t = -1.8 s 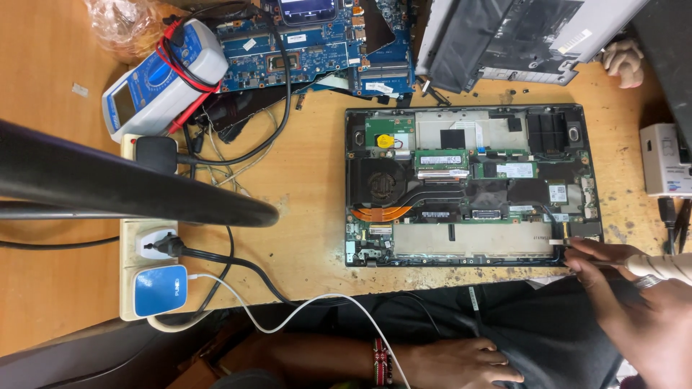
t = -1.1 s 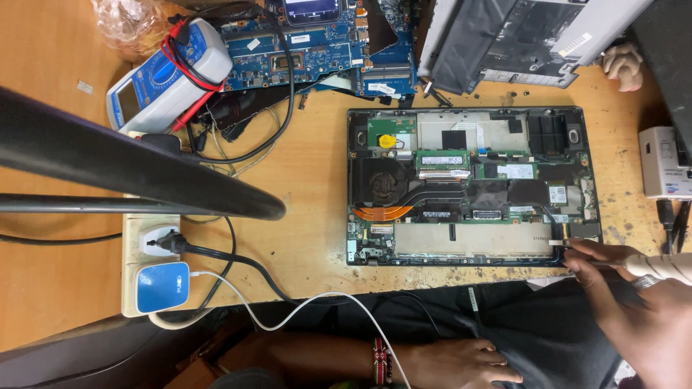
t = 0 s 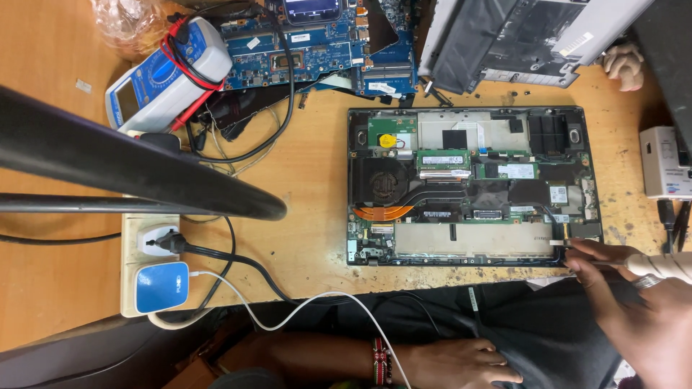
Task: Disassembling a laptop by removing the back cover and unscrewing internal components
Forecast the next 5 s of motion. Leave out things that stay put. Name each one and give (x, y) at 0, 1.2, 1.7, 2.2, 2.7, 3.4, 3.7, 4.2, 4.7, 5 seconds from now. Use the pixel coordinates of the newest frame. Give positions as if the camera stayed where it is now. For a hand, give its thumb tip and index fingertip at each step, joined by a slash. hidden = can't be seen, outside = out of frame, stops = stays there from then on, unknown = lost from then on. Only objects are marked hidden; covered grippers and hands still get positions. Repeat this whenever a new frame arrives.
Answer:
left hand: outside/(519, 378) outside stops

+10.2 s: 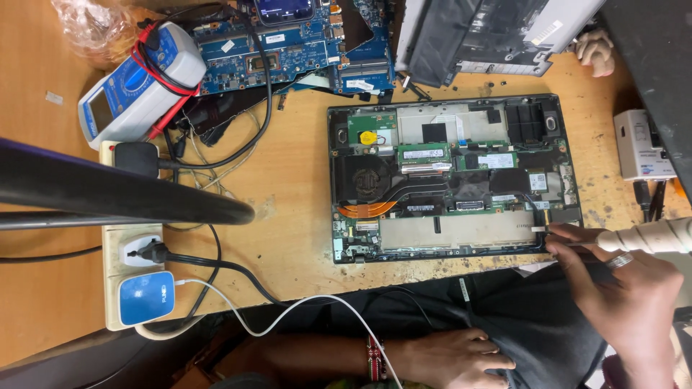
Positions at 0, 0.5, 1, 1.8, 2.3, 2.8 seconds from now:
open laptop with exposed internals: (451, 180) (451, 180) (451, 180) (462, 185) (461, 188) (464, 213)
screwdriver with white ribbed handle: (624, 240) (679, 265) (681, 308) (594, 279) (590, 277) (581, 328)
left hand: outside/(499, 383) (495, 382)/(504, 382) (513, 340)/(527, 337) (395, 255)/(340, 199) (390, 252)/(339, 198) (379, 245)/(340, 198)
right hand: (557, 243)/(559, 237) (582, 242)/(580, 237) (654, 239)/(652, 213) (593, 232)/(601, 194) (589, 230)/(593, 197) (582, 279)/(586, 248)

